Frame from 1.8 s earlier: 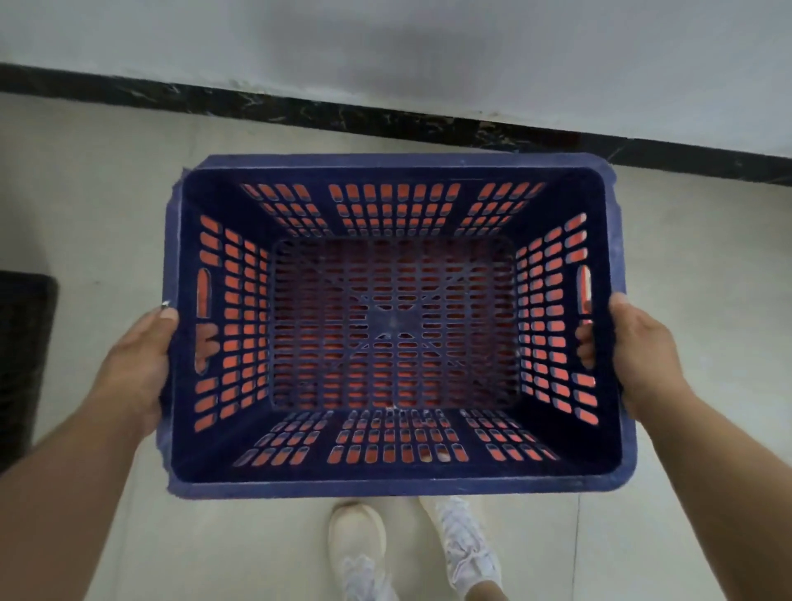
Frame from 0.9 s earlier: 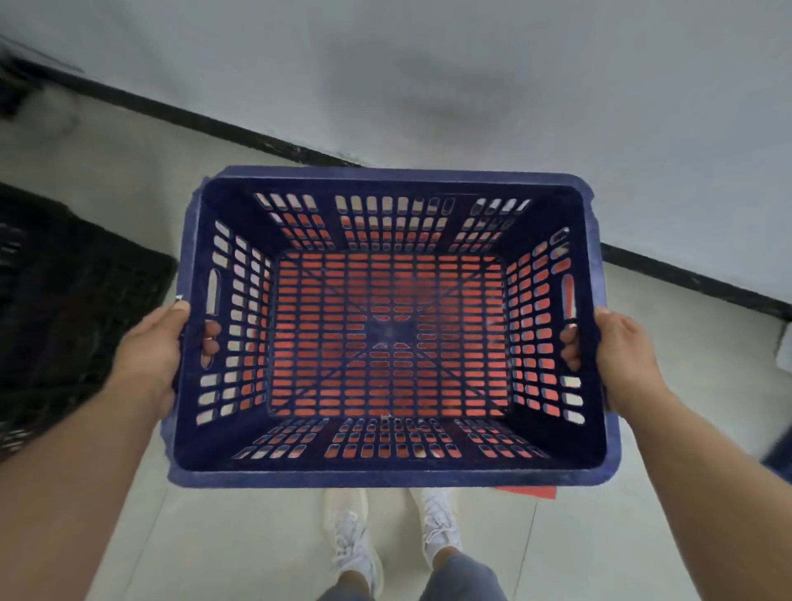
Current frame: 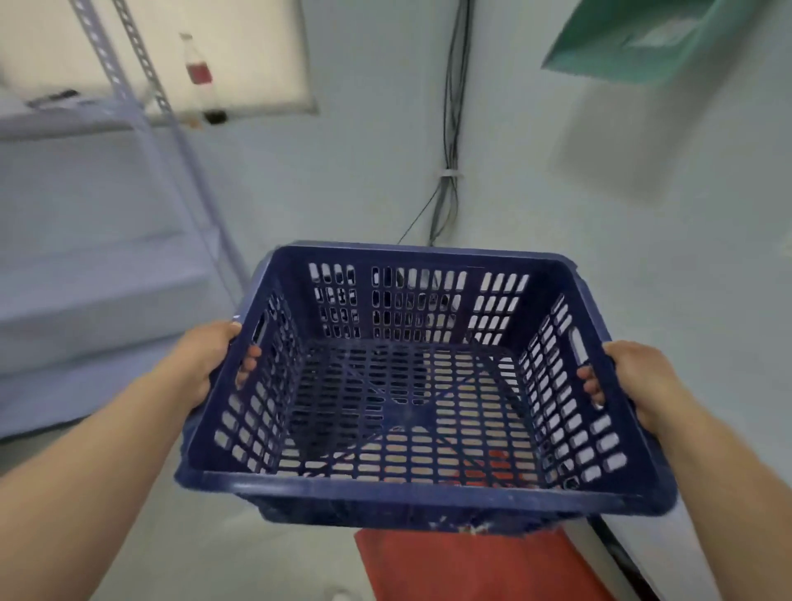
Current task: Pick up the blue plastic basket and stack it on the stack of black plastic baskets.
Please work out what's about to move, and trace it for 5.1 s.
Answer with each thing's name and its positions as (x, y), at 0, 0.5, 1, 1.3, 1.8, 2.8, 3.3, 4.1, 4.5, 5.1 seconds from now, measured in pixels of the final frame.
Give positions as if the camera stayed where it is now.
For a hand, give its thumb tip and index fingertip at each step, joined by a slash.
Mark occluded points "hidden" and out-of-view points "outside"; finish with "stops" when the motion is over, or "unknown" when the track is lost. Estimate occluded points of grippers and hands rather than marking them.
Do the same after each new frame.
blue plastic basket: (415, 390) (334, 311) (334, 252) (340, 235) (335, 256) (329, 273) stops
left hand: (239, 326)/(257, 345) (160, 264)/(179, 277) (194, 218)/(208, 224) (212, 212)/(228, 217) (217, 229)/(230, 234) (220, 247)/(229, 258) (222, 248)/(231, 256) (223, 244)/(230, 252) (223, 244)/(231, 251) (259, 218)/(255, 221)
right hand: (602, 349)/(584, 356) (465, 233)/(459, 244) (435, 185)/(428, 191) (430, 171)/(427, 182) (416, 195)/(414, 204) (404, 212)/(403, 223) (407, 211)/(405, 222) (408, 212)/(405, 225) (409, 214)/(408, 227) (392, 205)/(396, 212)

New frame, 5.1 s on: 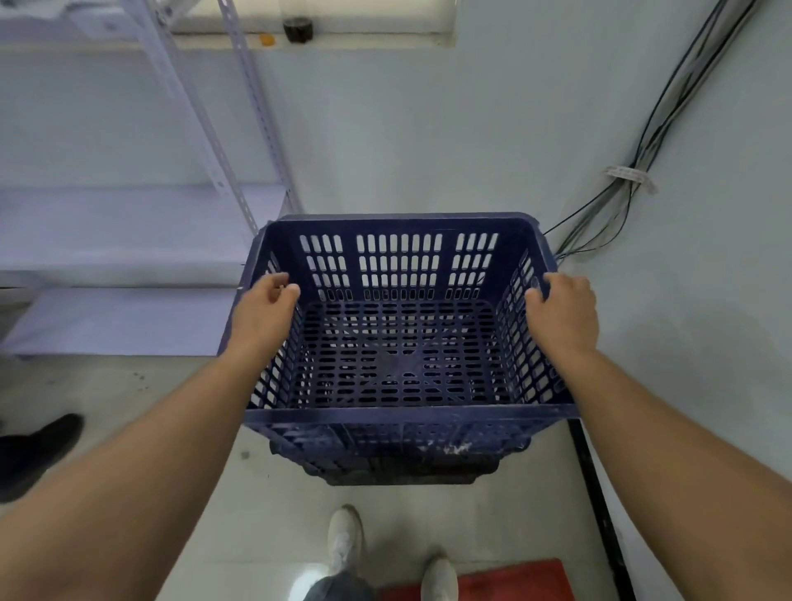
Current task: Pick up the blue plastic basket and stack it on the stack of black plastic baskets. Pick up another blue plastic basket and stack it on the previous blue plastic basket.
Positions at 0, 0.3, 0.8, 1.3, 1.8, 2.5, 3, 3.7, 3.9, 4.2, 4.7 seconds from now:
left hand: (295, 283)/(292, 275) (346, 313)/(354, 312) (409, 462)/(416, 473) outside unknown
right hand: (535, 289)/(537, 296) (576, 338)/(573, 332) outside outside unknown

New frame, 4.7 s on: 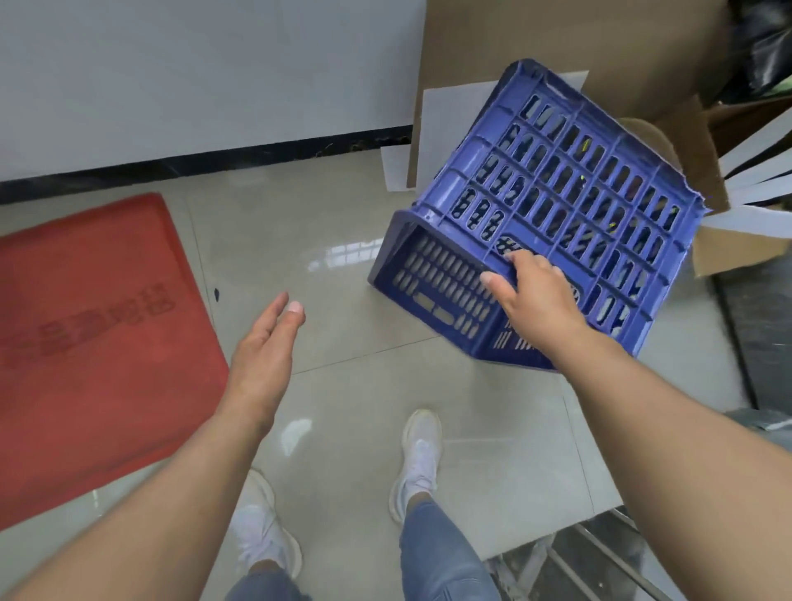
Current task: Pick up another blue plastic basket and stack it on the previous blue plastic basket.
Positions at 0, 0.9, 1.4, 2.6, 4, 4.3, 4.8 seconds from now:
blue plastic basket: (538, 223) (417, 271) (399, 274) (73, 334) (14, 372) outside outside
left hand: (295, 302)/(287, 285) (96, 342)/(114, 322) outside/(22, 326) outside outside outside outside
right hand: (482, 271)/(504, 260) (256, 280)/(291, 259) (223, 273)/(263, 240) (32, 268)/(32, 285) (41, 300)/(43, 314) outside/(2, 305) outside

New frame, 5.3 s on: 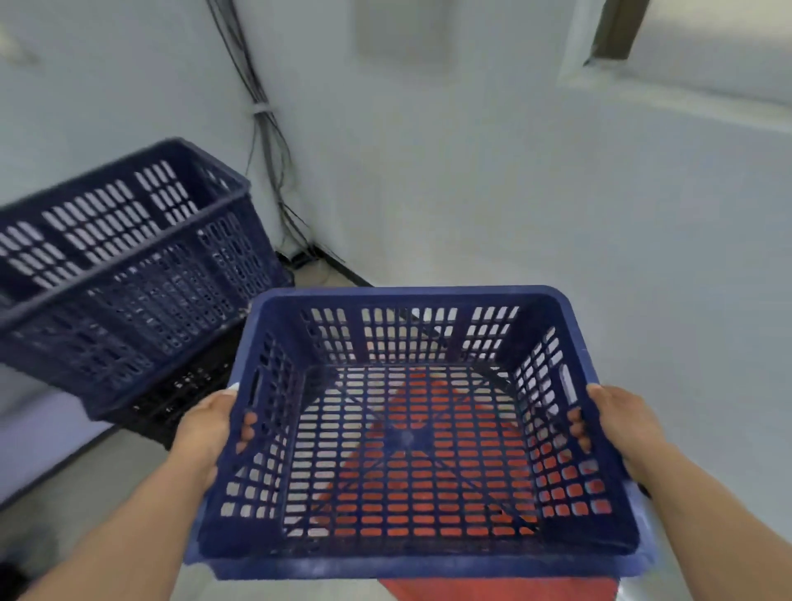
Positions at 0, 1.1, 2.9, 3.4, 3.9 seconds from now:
blue plastic basket: (412, 434) hidden hidden (3, 117) (8, 117)

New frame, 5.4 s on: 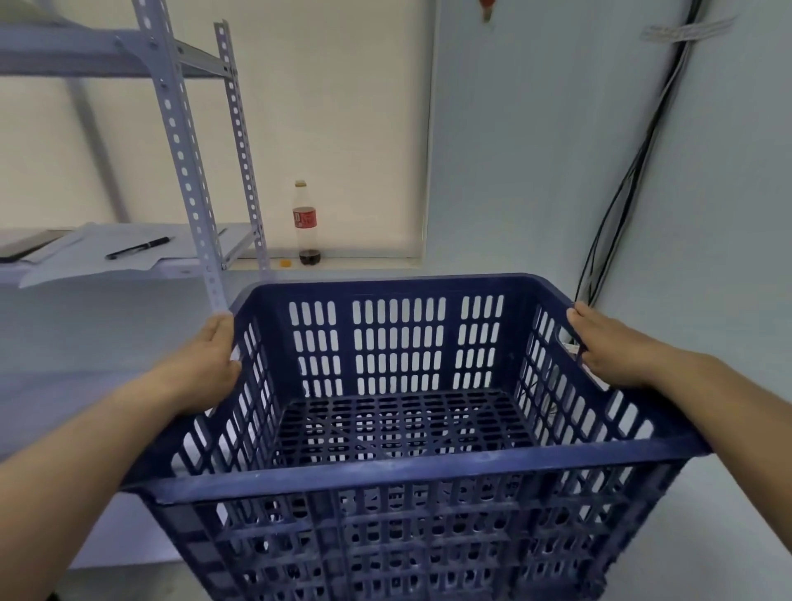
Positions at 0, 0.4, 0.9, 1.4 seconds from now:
blue plastic basket: (408, 440) (408, 437) (402, 431) (401, 421)
left hand: (238, 357)/(223, 313) (219, 353)/(215, 337) (222, 355)/(220, 339) (207, 386)/(202, 330)

